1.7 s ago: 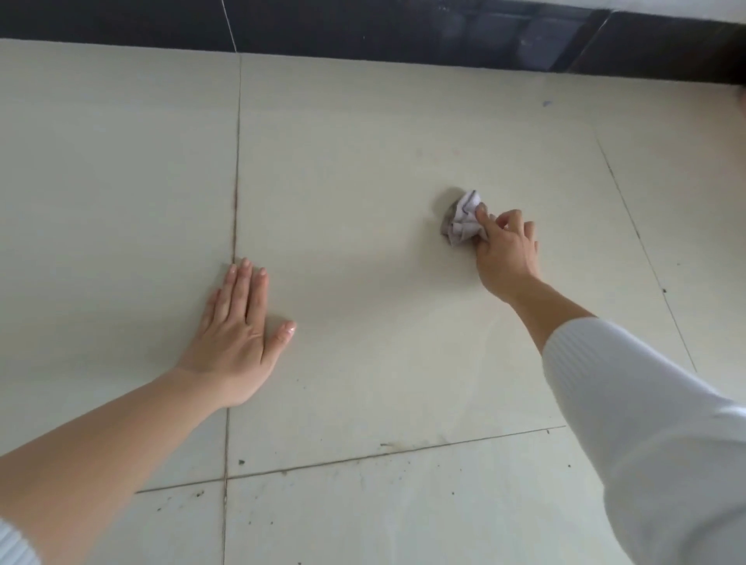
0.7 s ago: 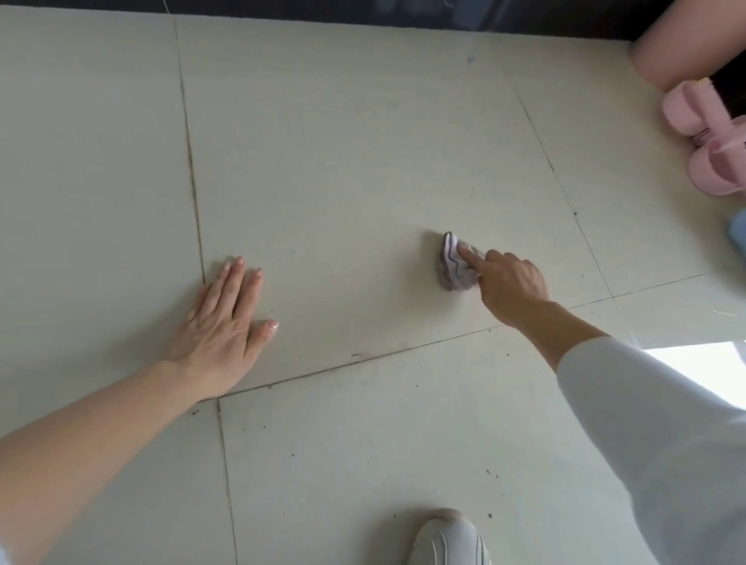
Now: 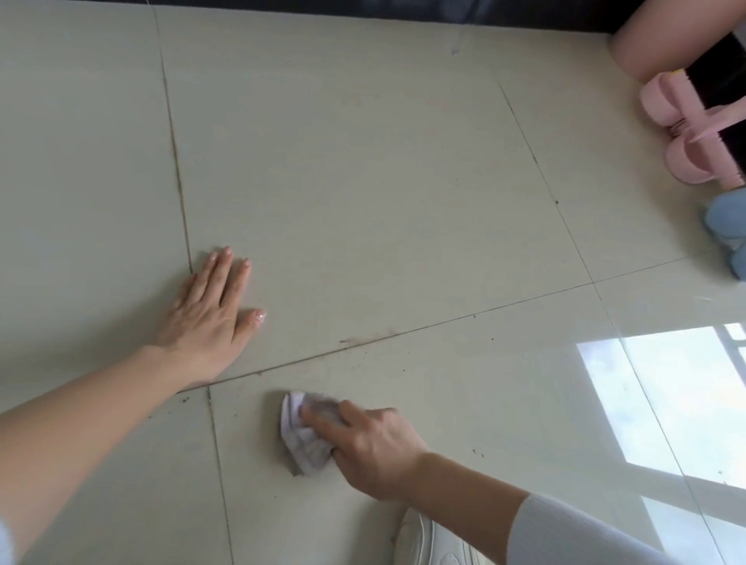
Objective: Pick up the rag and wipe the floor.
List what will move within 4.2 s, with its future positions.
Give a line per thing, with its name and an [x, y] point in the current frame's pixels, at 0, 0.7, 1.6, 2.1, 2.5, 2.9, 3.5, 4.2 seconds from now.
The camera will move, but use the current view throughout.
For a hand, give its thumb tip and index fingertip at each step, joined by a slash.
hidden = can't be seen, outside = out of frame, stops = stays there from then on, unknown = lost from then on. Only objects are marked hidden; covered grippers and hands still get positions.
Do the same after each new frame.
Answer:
gray striped rag: [309, 431] [273, 440] [251, 359] [316, 156] [295, 143] [168, 150] [215, 64] [231, 101]
left hand: [258, 309]/[239, 259] [247, 317]/[234, 263] [145, 302]/[102, 257] [86, 225]/[48, 194] [52, 206]/[10, 182] [52, 204]/[8, 182] [56, 204]/[12, 182] [59, 206]/[15, 184]
right hand: [340, 445]/[307, 414] [305, 456]/[271, 417] [278, 370]/[247, 347] [326, 178]/[311, 144] [326, 165]/[285, 141] [190, 173]/[155, 157] [213, 86]/[202, 53] [251, 134]/[216, 93]

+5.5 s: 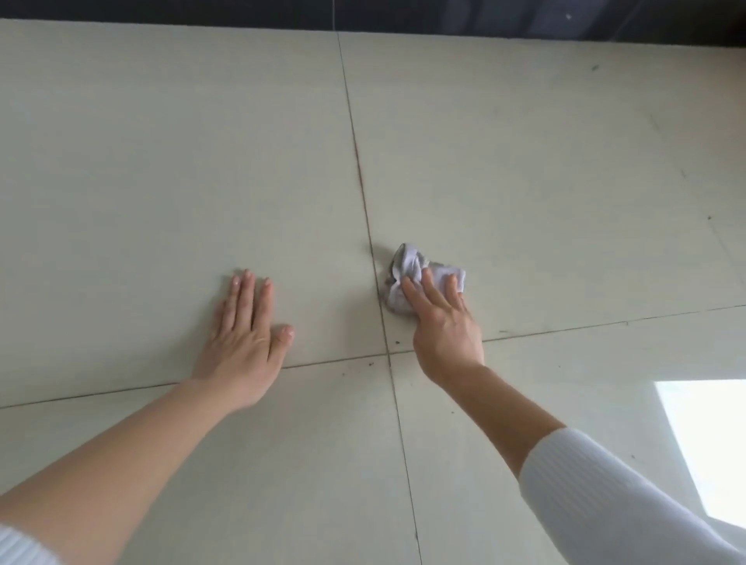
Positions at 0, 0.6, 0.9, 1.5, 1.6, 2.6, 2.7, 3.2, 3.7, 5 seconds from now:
gray striped rag: [422, 281] [542, 332] [354, 473] [376, 360] [299, 440] [224, 475] [280, 397] [390, 295] [297, 285] [169, 337]
left hand: [286, 326]/[262, 277] [289, 377]/[268, 326] [293, 386]/[270, 327] [270, 398]/[259, 337] [264, 396]/[258, 338] [131, 421]/[142, 364] [131, 392]/[126, 345] [129, 383]/[126, 333] [98, 379]/[98, 333] [83, 275]/[66, 241]
right hand: [438, 320]/[409, 273] [542, 373]/[531, 316] [393, 528]/[344, 480] [389, 399]/[357, 354] [335, 495]/[294, 455] [285, 472]/[224, 474] [332, 410]/[279, 401] [390, 328]/[384, 295] [329, 311]/[295, 274] [225, 343]/[178, 338]

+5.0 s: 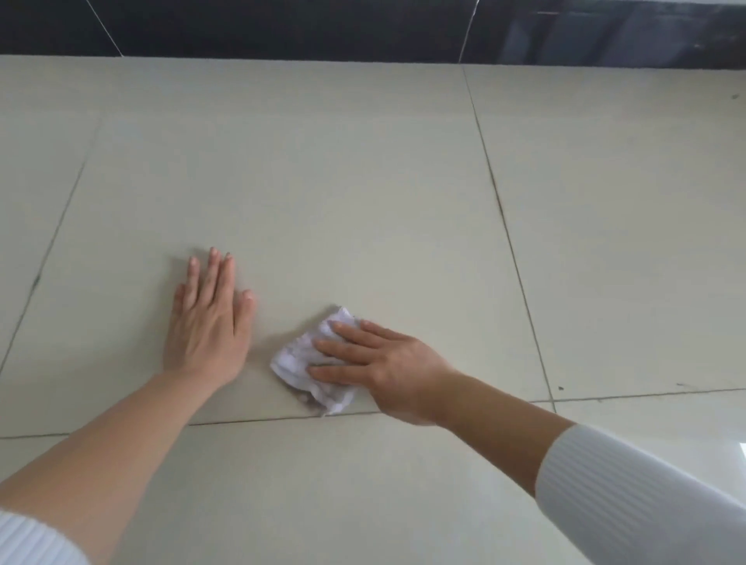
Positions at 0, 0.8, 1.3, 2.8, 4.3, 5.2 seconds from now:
gray striped rag: [319, 362] [337, 272] [286, 191] [326, 222] [320, 479] [221, 552]
left hand: [245, 294]/[223, 259] [251, 269]/[229, 239] [250, 270]/[229, 239] [255, 275]/[234, 243] [231, 449]/[224, 375] [107, 535]/[156, 437]
right hand: [374, 373]/[325, 364] [376, 279]/[342, 268] [298, 214]/[272, 183] [340, 250]/[307, 211] [383, 508]/[324, 483] outside/[250, 564]

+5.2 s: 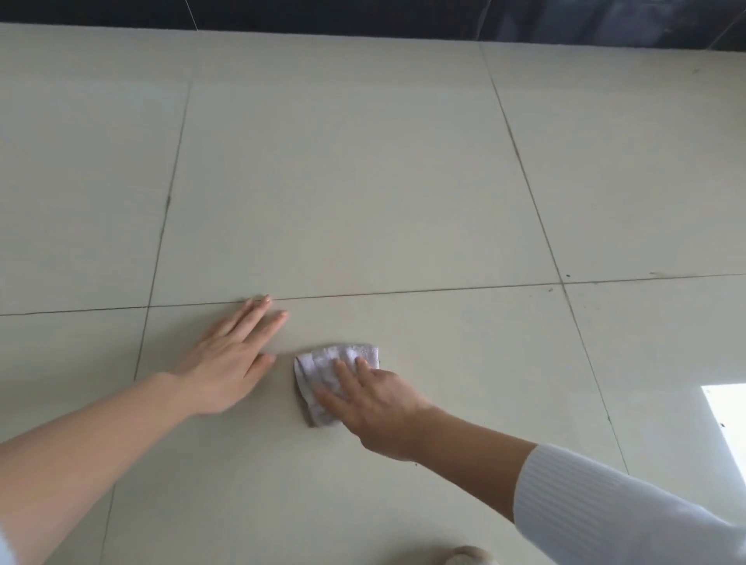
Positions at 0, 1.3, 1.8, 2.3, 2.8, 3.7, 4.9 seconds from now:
gray striped rag: [336, 381] [365, 282] [314, 273] [208, 364] [288, 195] [245, 196] [244, 93]
left hand: [272, 352]/[283, 304] [199, 332]/[187, 287] [174, 317]/[150, 283] [158, 304]/[144, 282] [141, 290]/[114, 263] [132, 294]/[113, 265] [130, 191]/[120, 171]
right hand: [376, 412]/[353, 396] [364, 323]/[357, 282] [348, 296]/[313, 277] [263, 390]/[221, 379] [292, 216]/[273, 187] [259, 211]/[235, 187] [254, 109]/[242, 95]

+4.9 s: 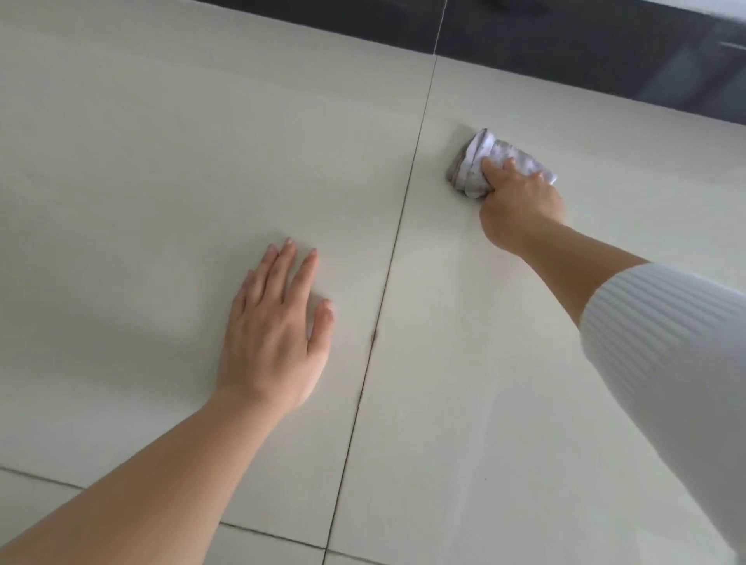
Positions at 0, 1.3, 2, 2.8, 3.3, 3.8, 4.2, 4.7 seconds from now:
gray striped rag: [497, 168] [383, 481] [533, 326] outside outside outside [380, 508] outside
left hand: [322, 303]/[307, 255] [335, 315]/[310, 258] [288, 508]/[286, 401] outside outside outside outside outside/[68, 487]
right hand: [506, 197]/[485, 166] [401, 537]/[359, 454] [531, 385]/[512, 311] outside outside/[472, 554] outside outside/[357, 474] outside

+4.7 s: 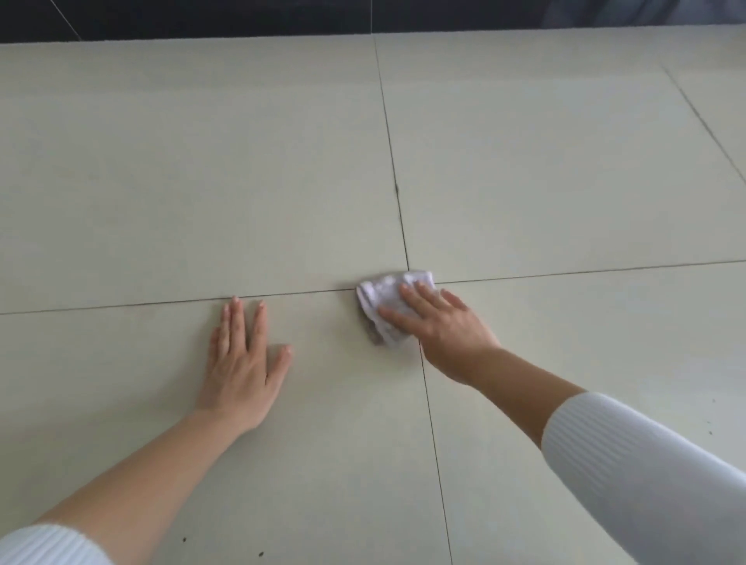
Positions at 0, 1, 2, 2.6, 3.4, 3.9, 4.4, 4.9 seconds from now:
gray striped rag: [395, 305] [401, 225] [354, 131] [352, 115] [323, 100] [303, 150] [288, 295] [293, 249]
left hand: [285, 347]/[257, 306] [241, 322]/[216, 285] [240, 217]/[215, 194] [237, 216]/[215, 193] [237, 218]/[215, 196] [237, 216]/[217, 195] [252, 232]/[220, 193] [225, 284]/[212, 245]
right hand: [442, 336]/[391, 312] [408, 254]/[387, 212] [361, 152]/[339, 129] [366, 135]/[345, 112] [332, 121]/[307, 96] [325, 168]/[291, 148] [305, 337]/[265, 289] [320, 264]/[277, 237]

